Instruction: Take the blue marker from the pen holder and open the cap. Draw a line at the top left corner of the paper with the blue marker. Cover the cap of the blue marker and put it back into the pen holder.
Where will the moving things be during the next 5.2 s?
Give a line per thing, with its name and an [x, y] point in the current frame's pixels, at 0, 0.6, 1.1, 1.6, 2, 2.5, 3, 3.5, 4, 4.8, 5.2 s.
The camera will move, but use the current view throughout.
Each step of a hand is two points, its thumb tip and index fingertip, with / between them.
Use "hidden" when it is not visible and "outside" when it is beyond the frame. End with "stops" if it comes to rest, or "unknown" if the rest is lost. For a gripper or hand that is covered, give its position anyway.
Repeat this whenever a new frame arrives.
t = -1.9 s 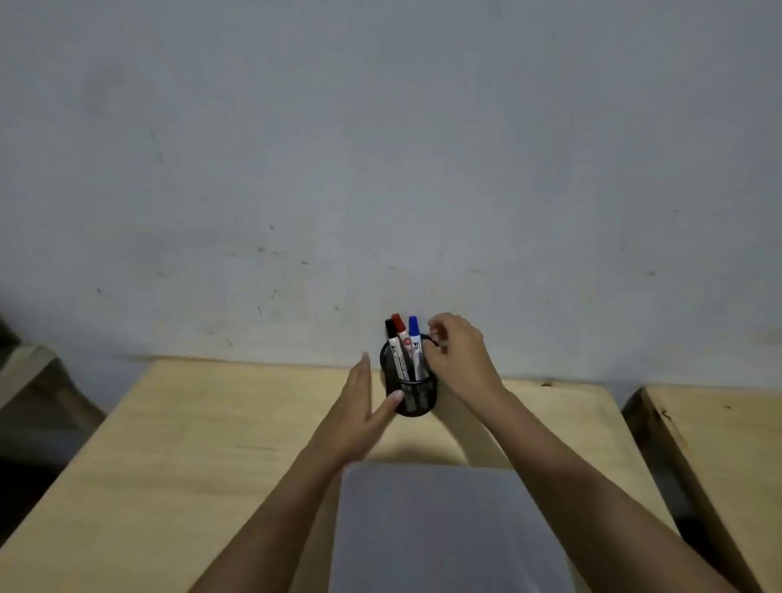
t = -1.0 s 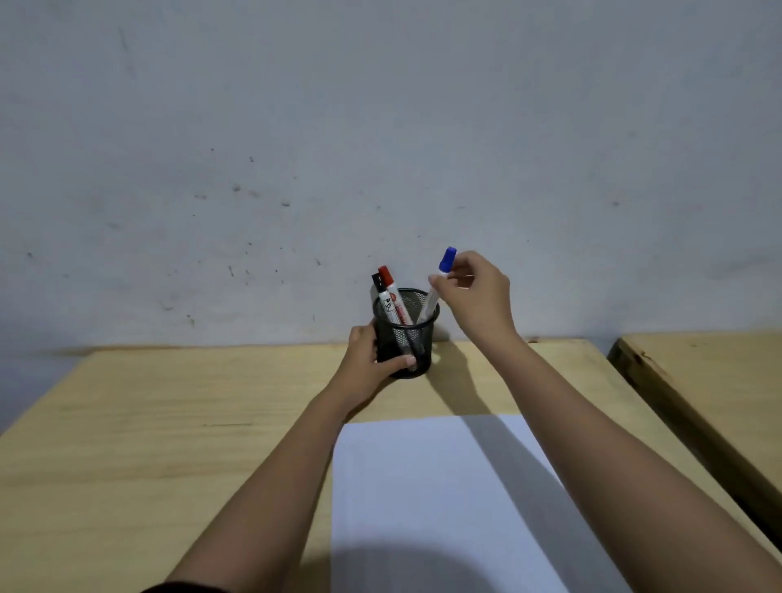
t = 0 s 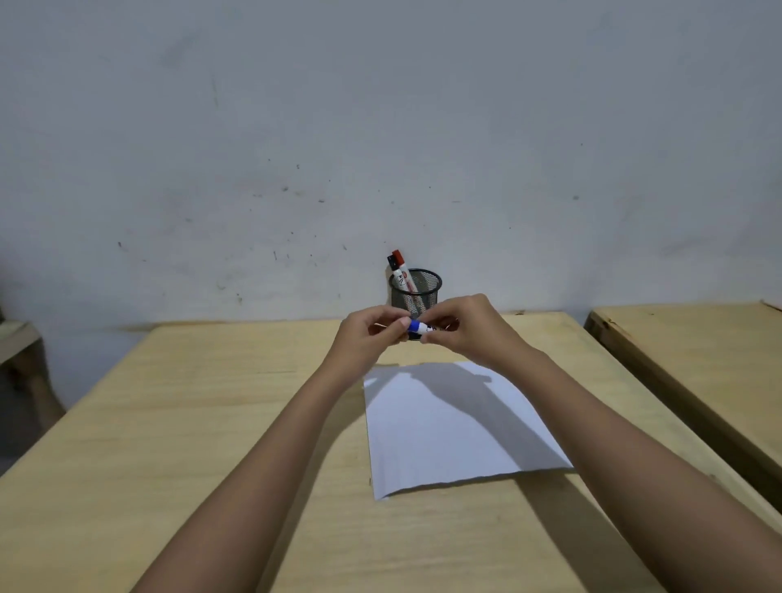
blue marker with white barrel: [430, 330] [432, 306] [428, 303] [444, 314] [441, 314] [400, 337] [397, 336] [401, 337] [441, 300] [455, 304] [449, 307]
blue marker cap: [413, 326] [385, 311] [355, 328] [332, 354] [333, 357] [333, 357] [333, 357] [333, 357] [333, 357] [381, 325] [400, 318]
left hand: [404, 320]/[413, 317] [378, 306]/[386, 305] [348, 321]/[355, 340] [332, 360]/[331, 363] [340, 345]/[330, 332] [379, 408]/[365, 399] [380, 409]/[373, 381] [379, 408]/[369, 394] [374, 399]/[361, 395] [377, 324]/[378, 318] [397, 315]/[399, 311]
right hand: [422, 337]/[416, 329] [444, 302]/[456, 294] [421, 299]/[420, 293] [426, 308]/[430, 313] [425, 307]/[427, 313] [377, 347]/[383, 340] [375, 350]/[384, 341] [379, 348]/[387, 340] [407, 300]/[413, 303] [421, 303]/[429, 303] [414, 309]/[424, 305]

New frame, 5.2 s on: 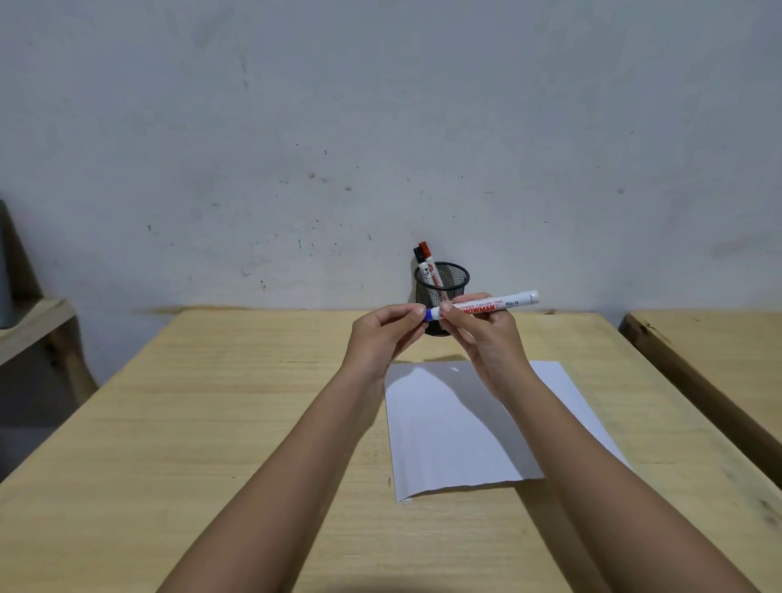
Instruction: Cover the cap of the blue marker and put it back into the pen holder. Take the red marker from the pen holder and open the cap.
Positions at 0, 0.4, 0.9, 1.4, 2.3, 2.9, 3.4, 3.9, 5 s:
blue marker with white barrel: [479, 306] [480, 308] [445, 321] [479, 251] [454, 278] stops
blue marker cap: [426, 314] [428, 310] [418, 283] [502, 212] [457, 249] stops
red marker with white barrel: [436, 278] [436, 278] [436, 278] [436, 278] [436, 278] [430, 274] [463, 234] [490, 282] [494, 298]
red marker cap: [425, 249] [425, 249] [425, 249] [425, 249] [425, 249] [419, 252] [485, 206] [507, 244] [438, 300]
left hand: [423, 311]/[426, 307] [422, 306]/[426, 303] [418, 269]/[417, 262] [438, 284]/[421, 277] [453, 306]/[434, 284] [453, 306]/[434, 279] [454, 309]/[434, 293] [450, 250]/[452, 241] [428, 294]/[437, 301]
right hand: [442, 305]/[453, 302] [458, 298]/[455, 300] [449, 342]/[447, 322] [466, 257]/[482, 236] [454, 268]/[459, 250] [430, 261]/[434, 268] [471, 220]/[473, 225] [493, 268]/[490, 261] [503, 288]/[506, 289]

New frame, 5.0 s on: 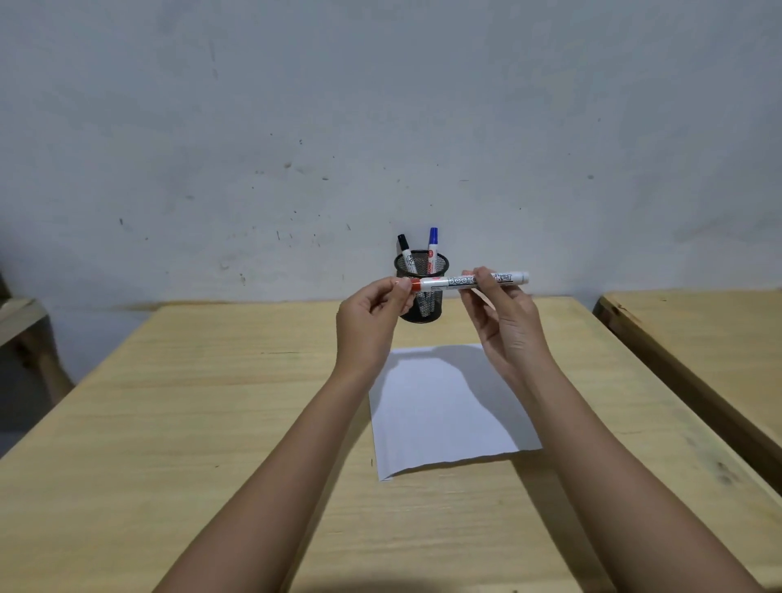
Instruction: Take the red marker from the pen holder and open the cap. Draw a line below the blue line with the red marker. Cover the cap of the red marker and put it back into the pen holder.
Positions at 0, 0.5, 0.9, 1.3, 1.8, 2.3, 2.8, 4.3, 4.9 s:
red marker with white barrel: [467, 281] [470, 286] [460, 301] [462, 299] [406, 315] [405, 316] [405, 314] [486, 306] [479, 307]
red marker cap: [413, 285] [363, 322] [334, 342] [336, 349] [336, 349] [336, 349] [336, 349] [347, 339] [410, 310]
left hand: [403, 279]/[413, 286] [332, 319]/[334, 320] [335, 346]/[337, 339] [353, 339]/[348, 332] [388, 392]/[375, 376] [387, 390]/[374, 371] [386, 391]/[371, 378] [340, 345]/[344, 349] [406, 309]/[414, 311]
right hand: [477, 272]/[479, 272] [478, 274]/[479, 275] [476, 279]/[471, 293] [437, 293]/[446, 297] [378, 327]/[388, 324] [380, 332]/[389, 324] [380, 330]/[389, 324] [450, 304]/[458, 303] [440, 303]/[449, 302]

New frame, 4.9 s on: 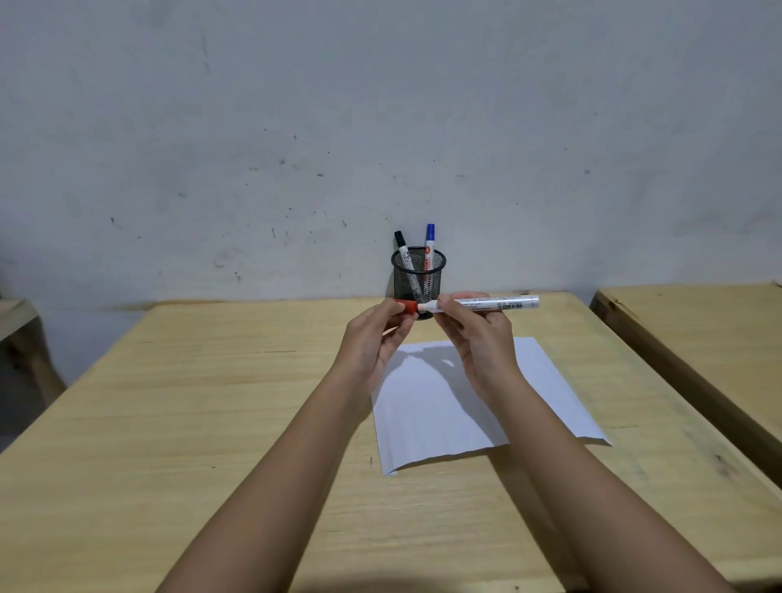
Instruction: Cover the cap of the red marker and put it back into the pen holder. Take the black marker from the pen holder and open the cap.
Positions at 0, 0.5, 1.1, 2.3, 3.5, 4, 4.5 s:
red marker with white barrel: [478, 303] [483, 305] [487, 308] [425, 233] [403, 263] stops
red marker cap: [408, 307] [423, 313] [432, 314] [433, 203] [393, 236] stops
black marker with white barrel: [409, 267] [409, 267] [409, 267] [409, 267] [407, 260] [406, 258] [424, 234]
black marker cap: [400, 238] [400, 238] [400, 238] [400, 238] [399, 239] [399, 236] [434, 201]
left hand: [404, 305]/[413, 308] [416, 309]/[427, 310] [424, 309]/[435, 310] [417, 299]/[394, 272] [419, 303]/[406, 283] [419, 302]/[407, 282] [424, 297]/[404, 277]
right hand: [439, 300]/[448, 298] [443, 306]/[452, 302] [451, 310]/[456, 303] [414, 245]/[422, 232] [412, 258]/[408, 253] [409, 257]/[406, 251] [428, 223]/[429, 211]

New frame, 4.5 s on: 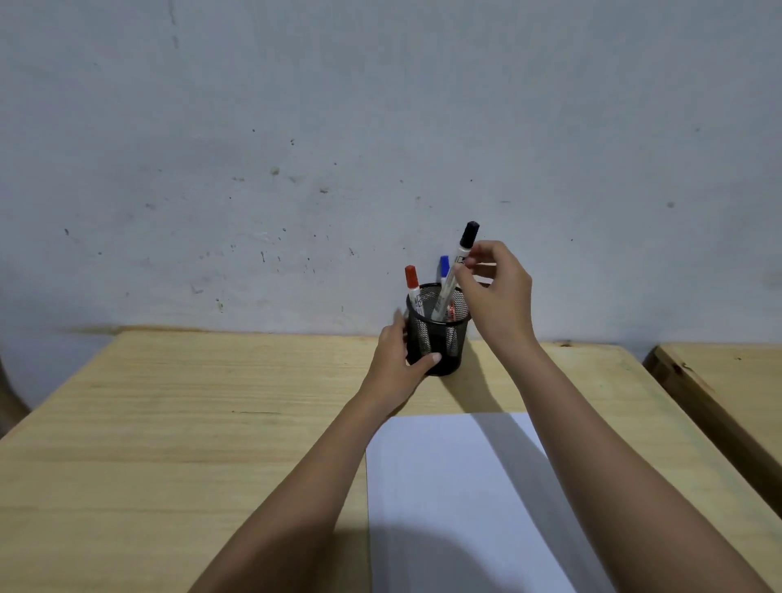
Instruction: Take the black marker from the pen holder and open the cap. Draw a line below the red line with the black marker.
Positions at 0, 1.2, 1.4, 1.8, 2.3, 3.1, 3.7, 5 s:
black marker with white barrel: [452, 276] [479, 412] [471, 396] [499, 386] [486, 388] [503, 386] [495, 390] [422, 382]
black marker cap: [469, 235] [440, 381] [396, 362] [415, 394] [415, 386] [320, 409] hidden [321, 425]
left hand: [446, 353]/[421, 319] [430, 369]/[439, 368] [384, 352]/[394, 348] [402, 388]/[412, 389] [398, 380]/[414, 370] [303, 397]/[310, 405] [344, 416]/[337, 386] [388, 489]/[379, 453]
right hand: [459, 263]/[462, 248] [474, 410]/[460, 389] [484, 415]/[479, 392] [512, 383]/[526, 371] [504, 377]/[505, 376] [513, 370]/[518, 376] [454, 383]/[477, 384] [386, 394]/[397, 390]

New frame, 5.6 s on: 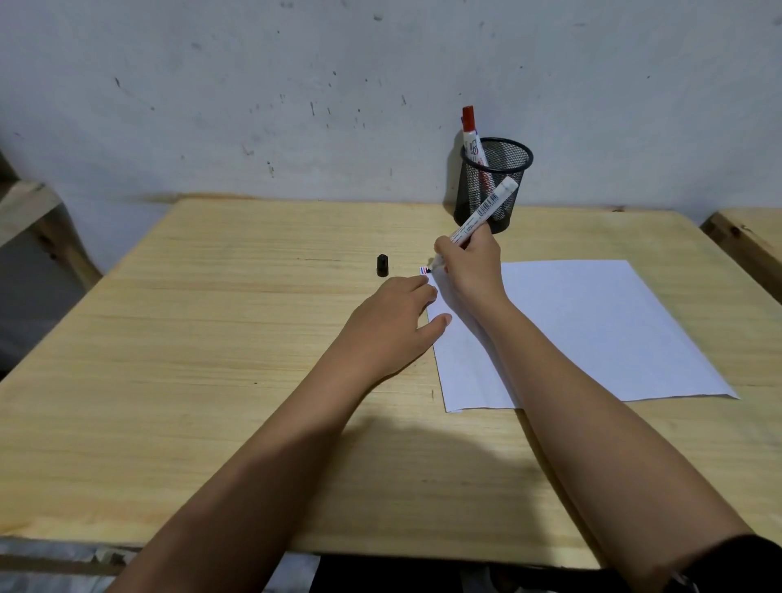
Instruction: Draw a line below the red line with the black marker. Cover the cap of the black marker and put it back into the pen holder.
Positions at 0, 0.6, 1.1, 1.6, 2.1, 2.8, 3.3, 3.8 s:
black marker with white barrel: [475, 221] [502, 217] [577, 190] [601, 195] [602, 197] [527, 171] [553, 97] [482, 156]
black marker cap: [382, 265] [382, 265] [407, 248] [497, 200] [513, 213] [490, 114] [596, 45] [481, 126]
left hand: [447, 309]/[435, 296] [449, 316]/[432, 295] [401, 235]/[409, 253] [484, 194]/[492, 193] [503, 205]/[511, 210] [492, 86]/[498, 92] [517, 200]/[485, 163] [503, 194]/[476, 165]
right hand: [443, 239]/[452, 233] [458, 206]/[467, 211] [524, 176]/[534, 179] [533, 188]/[553, 187] [529, 203]/[551, 196] [528, 204]/[533, 176] [534, 105]/[555, 78] [474, 157]/[485, 143]

